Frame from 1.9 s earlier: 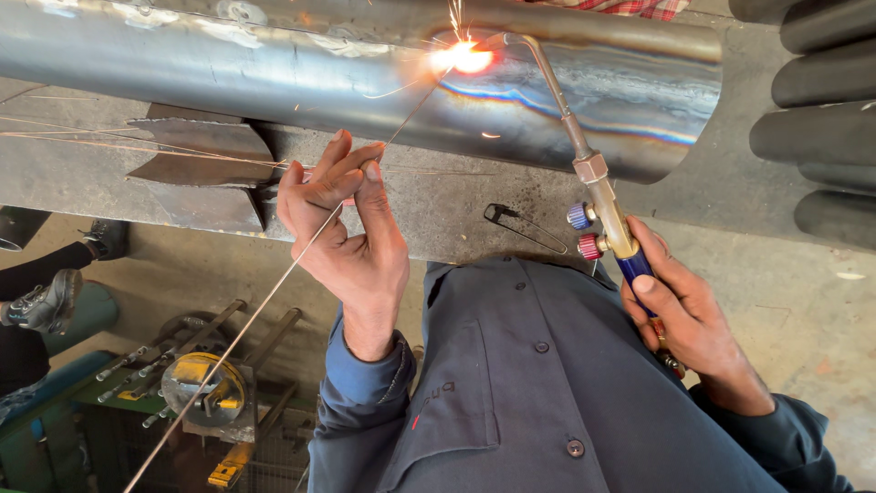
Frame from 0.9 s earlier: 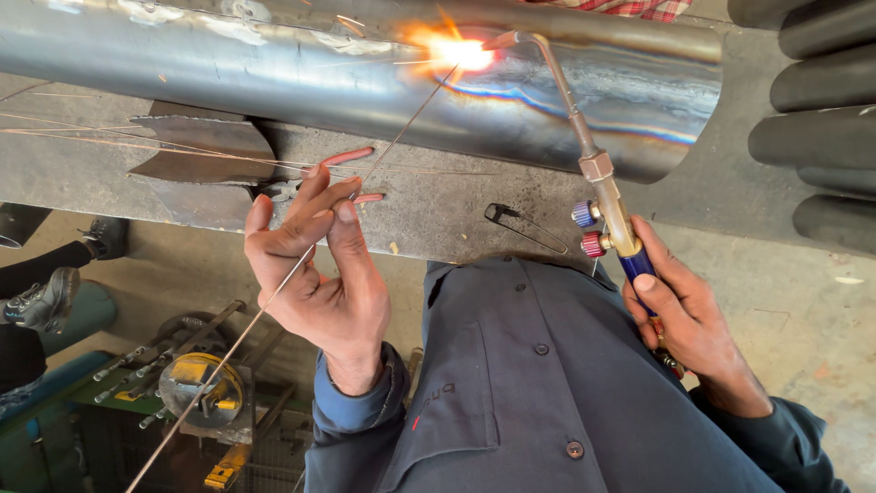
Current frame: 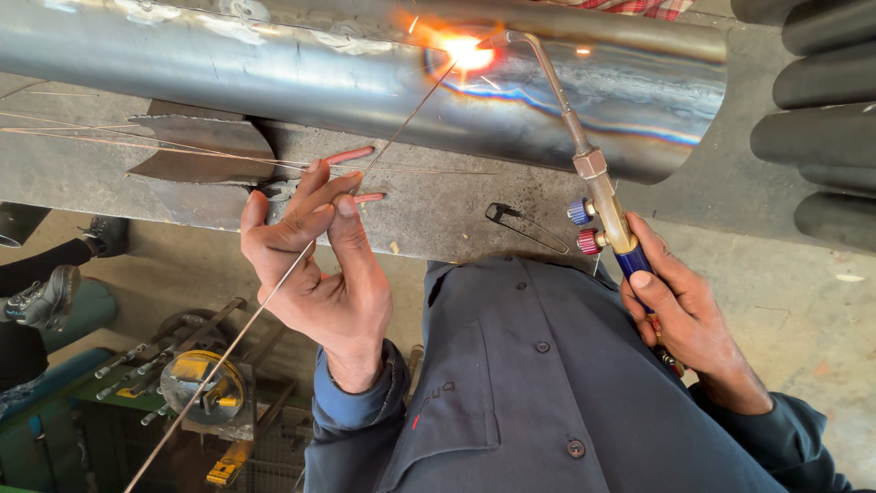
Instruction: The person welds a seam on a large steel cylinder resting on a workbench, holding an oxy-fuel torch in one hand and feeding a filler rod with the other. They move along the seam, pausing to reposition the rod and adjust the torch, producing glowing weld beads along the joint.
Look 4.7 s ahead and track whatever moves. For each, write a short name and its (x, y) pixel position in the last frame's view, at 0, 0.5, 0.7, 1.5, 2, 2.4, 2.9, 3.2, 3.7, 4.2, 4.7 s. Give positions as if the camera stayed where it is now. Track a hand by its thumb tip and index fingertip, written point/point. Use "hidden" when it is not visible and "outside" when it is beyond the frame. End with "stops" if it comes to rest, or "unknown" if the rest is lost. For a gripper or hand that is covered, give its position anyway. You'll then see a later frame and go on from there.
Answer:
thin metal filler rod: (285, 278) (283, 279) (282, 279) (274, 279) (266, 276) (261, 270) (273, 276) (270, 274) (266, 272) stops
left hand: (348, 199)/(321, 208) (346, 195)/(322, 211) (346, 196)/(320, 208) (342, 192)/(322, 206) (336, 189)/(316, 203) (325, 195)/(303, 213) (326, 205)/(305, 218) (326, 201)/(306, 223) (321, 198)/(297, 217) stops

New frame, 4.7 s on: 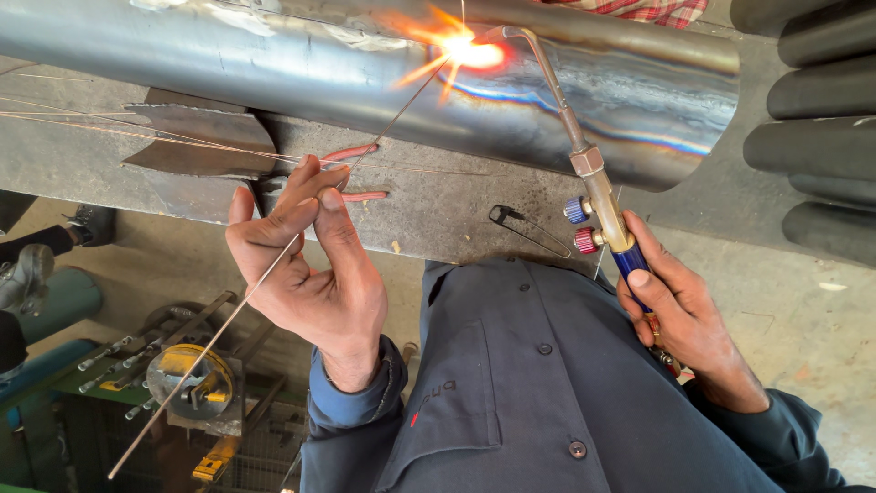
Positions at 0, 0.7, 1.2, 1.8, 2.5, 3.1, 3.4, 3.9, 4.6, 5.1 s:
thin metal filler rod: (271, 268) (261, 260) (281, 257) (277, 255) (280, 249) (278, 247) (279, 243) (274, 240) (279, 240) (288, 234)
left hand: (327, 194)/(308, 212) (310, 198)/(292, 220) (320, 201)/(305, 222) (321, 194)/(303, 219) (320, 190)/(302, 215) (317, 188)/(301, 209) (316, 187)/(300, 210) (311, 183)/(298, 206) (298, 203)/(285, 228) (307, 196)/(292, 221)

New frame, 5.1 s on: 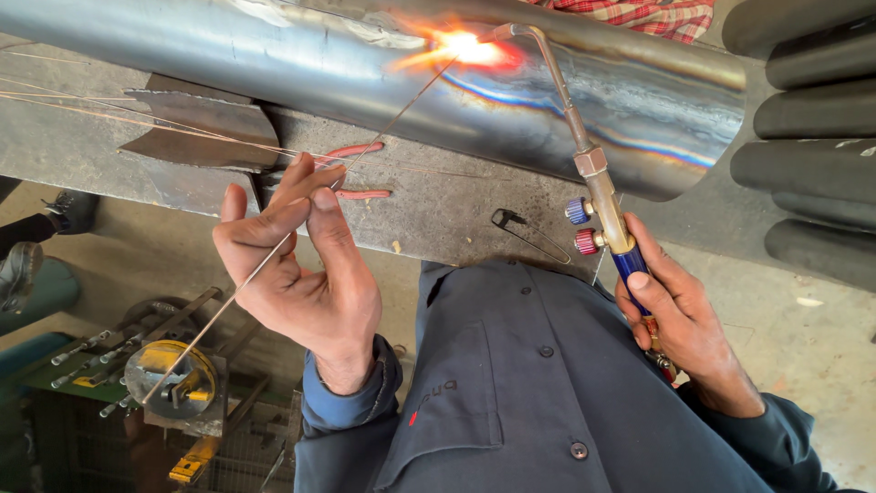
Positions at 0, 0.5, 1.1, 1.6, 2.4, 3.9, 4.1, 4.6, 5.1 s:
oxy-fuel welding torch: (600, 186) (597, 186) (595, 184) (595, 182) (650, 178) (572, 190) (560, 188) (556, 174) (585, 179)
thin metal filler rod: (294, 229) (290, 227) (288, 224) (285, 222) (279, 212) (349, 159) (349, 159) (349, 159) (309, 216)
left hand: (319, 191)/(303, 215) (316, 190)/(300, 210) (314, 183)/(298, 206) (313, 181)/(297, 205) (305, 174)/(287, 185) (403, 288)/(395, 248) (391, 290)/(382, 265) (359, 254)/(345, 268) (353, 241)/(298, 180)
right hand: (634, 279)/(628, 220) (632, 278)/(625, 221) (632, 275)/(626, 217) (631, 274)/(625, 216) (669, 284)/(657, 213) (554, 294)/(574, 235) (538, 289)/(563, 233) (551, 281)/(569, 220) (605, 280)/(608, 221)

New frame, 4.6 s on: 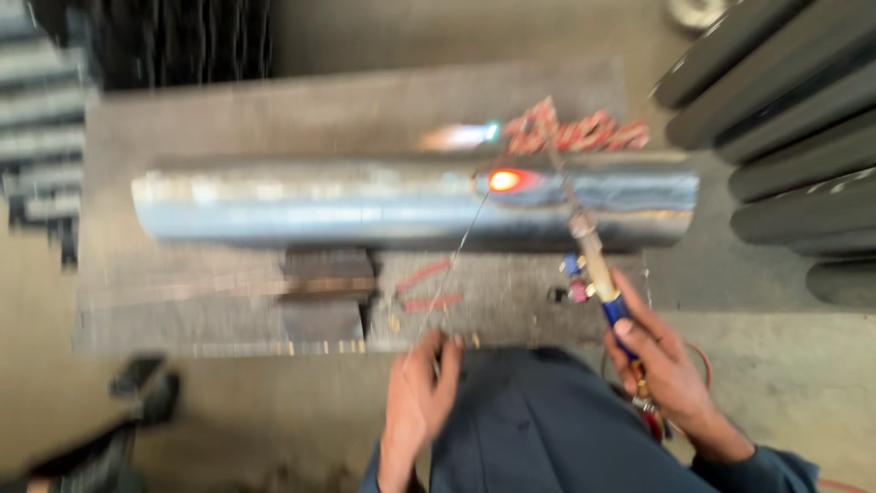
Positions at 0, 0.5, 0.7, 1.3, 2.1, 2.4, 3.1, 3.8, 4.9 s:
oxy-fuel welding torch: (591, 246) (615, 246) (615, 249) (617, 262) stops
thin metal filler rod: (456, 256) (432, 298) (443, 286) (425, 287) (420, 284) (420, 286) (422, 283) (418, 282) (411, 278)
left hand: (456, 342)/(445, 359) (463, 313)/(420, 276) (457, 305)/(442, 281) (418, 299)/(397, 313) (404, 299)/(384, 322) (403, 299)/(384, 327) (405, 297)/(386, 325) (404, 292)/(385, 321) (402, 286)/(383, 315)
right hand: (622, 330)/(615, 280) (667, 319)/(647, 274) (669, 319)/(649, 275) (679, 329)/(656, 285) (675, 330)/(653, 287) stops

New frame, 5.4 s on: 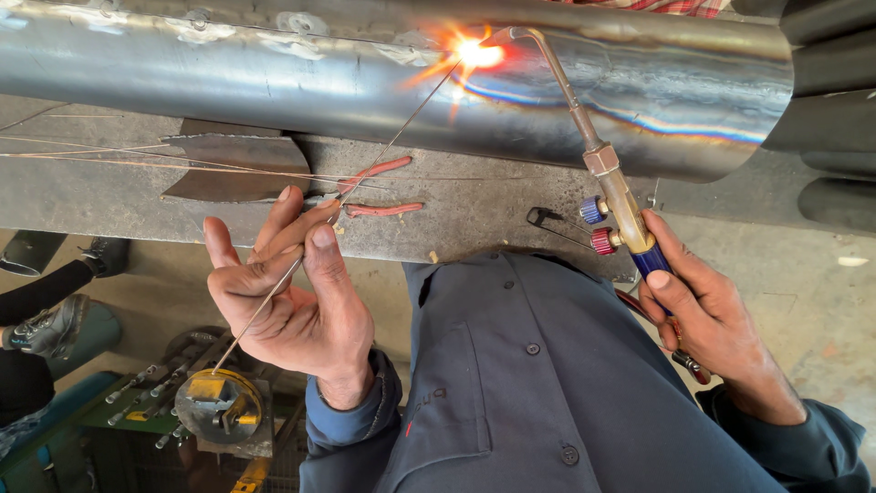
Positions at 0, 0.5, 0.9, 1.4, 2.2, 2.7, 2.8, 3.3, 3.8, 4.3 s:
thin metal filler rod: (330, 218) (329, 219) (325, 215) (323, 214) (328, 212) (326, 209) (326, 209) (324, 208) (320, 206) (310, 201)
left hand: (321, 224)/(290, 266) (318, 222)/(290, 264) (313, 219)/(288, 254) (295, 236)/(266, 271) (306, 227)/(276, 262) (307, 223)/(277, 256) (305, 221)/(278, 255) (304, 219)/(275, 252) (299, 215)/(274, 252) (283, 217)/(255, 240)

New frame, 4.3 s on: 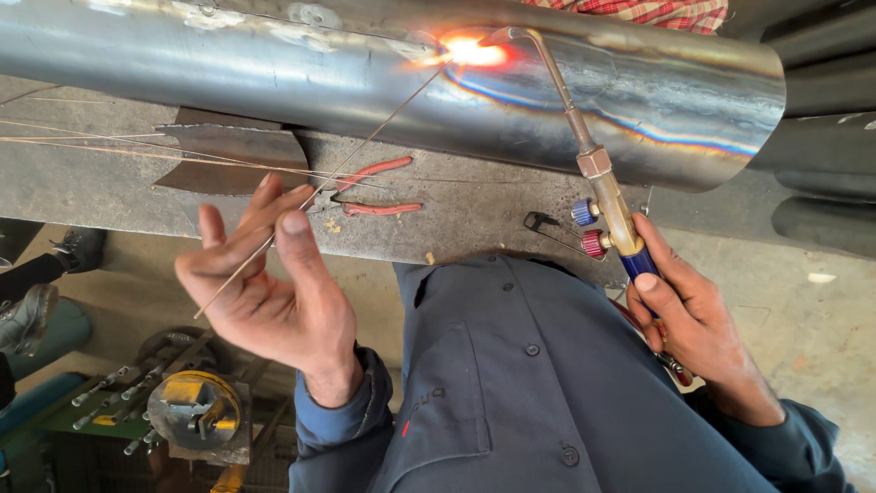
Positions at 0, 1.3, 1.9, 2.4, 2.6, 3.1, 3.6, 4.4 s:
left hand: (289, 208)/(258, 230) (297, 212)/(267, 241) (297, 208)/(268, 241) (297, 206)/(283, 229) (292, 203)/(285, 224) (280, 214)/(250, 245) (292, 213)/(262, 245) (290, 204)/(261, 237)

